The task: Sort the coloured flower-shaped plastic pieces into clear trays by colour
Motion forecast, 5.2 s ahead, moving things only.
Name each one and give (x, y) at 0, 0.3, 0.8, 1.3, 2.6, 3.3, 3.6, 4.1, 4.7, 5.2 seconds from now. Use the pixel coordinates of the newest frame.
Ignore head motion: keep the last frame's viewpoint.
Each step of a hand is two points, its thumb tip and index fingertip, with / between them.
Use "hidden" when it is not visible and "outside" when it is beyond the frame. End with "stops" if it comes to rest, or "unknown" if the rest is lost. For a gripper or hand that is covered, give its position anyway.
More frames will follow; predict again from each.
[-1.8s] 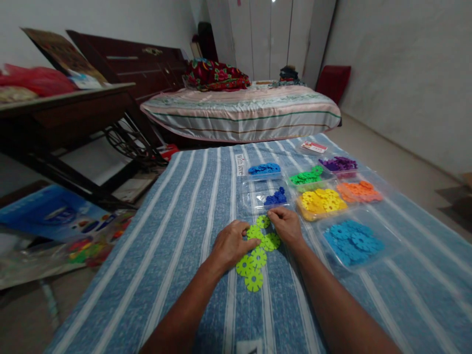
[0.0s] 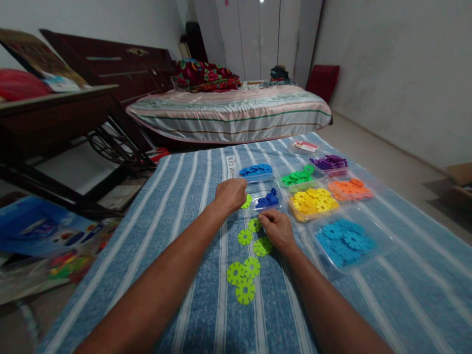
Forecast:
lime green flower-shaped piece: (245, 237) (245, 237) (246, 237) (253, 226) hidden hidden hidden hidden hidden hidden
left hand: (245, 195)/(244, 194) (245, 225)/(244, 230) (244, 243)/(242, 239) (255, 227)/(252, 225) (250, 196)/(254, 197) (251, 198)/(252, 198) (243, 181)/(244, 187) (234, 198)/(236, 202) (249, 199)/(251, 197) (240, 179)/(239, 187)

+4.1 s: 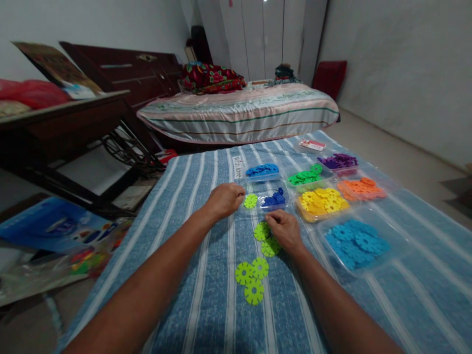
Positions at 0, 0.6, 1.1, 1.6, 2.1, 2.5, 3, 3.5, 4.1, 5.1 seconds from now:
left hand: (241, 198)/(243, 201) (255, 198)/(258, 197) (247, 178)/(246, 186) (246, 194)/(247, 198) (246, 191)/(247, 194) (240, 197)/(238, 183) (236, 198)/(239, 190) (243, 200)/(245, 197) (247, 198)/(246, 198) (248, 202)/(247, 202)
right hand: (268, 217)/(263, 221) (267, 215)/(262, 220) (268, 216)/(263, 221) (268, 216)/(263, 222) (268, 212)/(265, 222) (273, 204)/(270, 220) (267, 214)/(266, 215) (263, 218)/(262, 214) stops

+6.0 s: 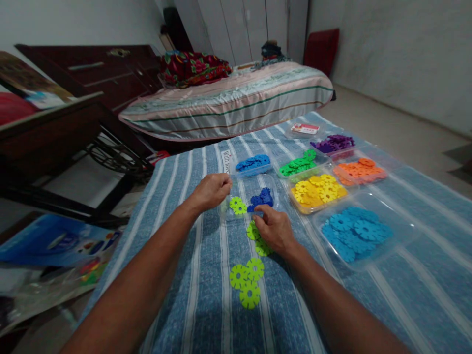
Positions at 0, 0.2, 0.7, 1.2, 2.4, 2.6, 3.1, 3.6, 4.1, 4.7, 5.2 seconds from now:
lime green flower-shaped piece: (253, 232) (253, 232) (253, 232) (253, 232) (251, 229) (248, 232) (232, 207) (237, 205) (237, 205) hidden hidden
lime green flower-shaped piece: hidden hidden hidden hidden hidden (255, 228) (255, 228) (255, 228) (252, 229) (233, 201) (236, 208)
left hand: (229, 188)/(230, 193) (228, 193)/(227, 198) (215, 204)/(215, 206) (105, 252)/(98, 265) (254, 235)/(250, 235) (250, 237)/(244, 243) (234, 212)/(231, 216) (248, 230)/(248, 233) (254, 236)/(249, 232) (231, 206)/(230, 208) (252, 246)/(250, 247)

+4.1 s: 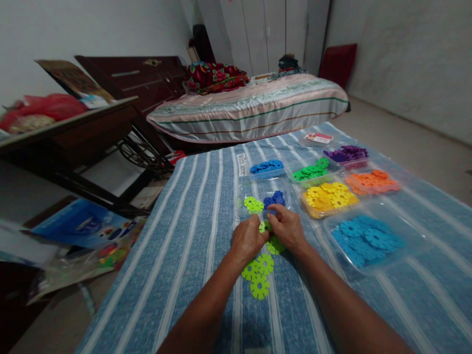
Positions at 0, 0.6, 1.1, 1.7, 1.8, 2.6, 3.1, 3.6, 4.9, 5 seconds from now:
lime green flower-shaped piece: (263, 226) (248, 198) (251, 204) (251, 204) (251, 204) hidden hidden hidden hidden hidden
lime green flower-shaped piece: (277, 244) (277, 244) (277, 244) (278, 241) (279, 241) (263, 210) (263, 207) hidden hidden hidden
left hand: (265, 233)/(261, 229) (246, 202)/(245, 204) (264, 241)/(262, 242) (279, 251)/(275, 242) (282, 251)/(276, 242) (260, 210)/(260, 216) (253, 196)/(254, 199) (266, 208)/(270, 204) (270, 199)/(271, 197) (270, 200)/(271, 197)

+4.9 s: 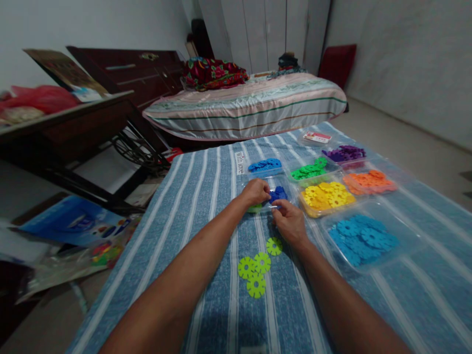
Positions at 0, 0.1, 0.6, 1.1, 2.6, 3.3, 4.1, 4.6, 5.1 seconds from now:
lime green flower-shaped piece: (262, 263) (262, 263) (262, 263) (262, 263) (262, 263) (263, 254) (255, 197) stops
lime green flower-shaped piece: (246, 267) (246, 267) (246, 267) (246, 267) (246, 267) (246, 267) (246, 267) (247, 270) (250, 252)
left hand: (268, 198)/(269, 196) (267, 199)/(269, 195) (253, 196)/(258, 197) (263, 223)/(261, 229) (249, 218)/(248, 223) (262, 250)/(260, 252) (248, 186)/(250, 189) (243, 274)/(244, 266) (249, 249)/(245, 252)

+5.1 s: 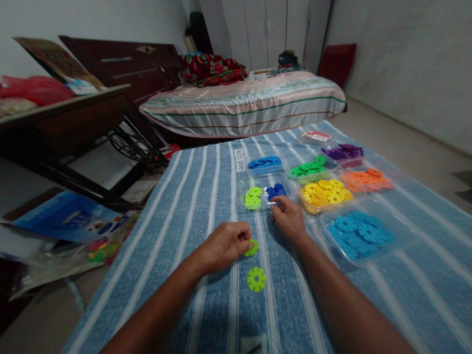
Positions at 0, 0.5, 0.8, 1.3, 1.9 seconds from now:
lime green flower-shaped piece: (251, 247) (256, 194) (256, 194) (256, 194) hidden
lime green flower-shaped piece: (256, 279) (256, 279) (256, 279) (258, 279) (257, 195)
left hand: (249, 244)/(245, 247) (251, 182)/(255, 185) (253, 199)/(252, 204) (257, 290)/(254, 279) (253, 203)/(254, 208)

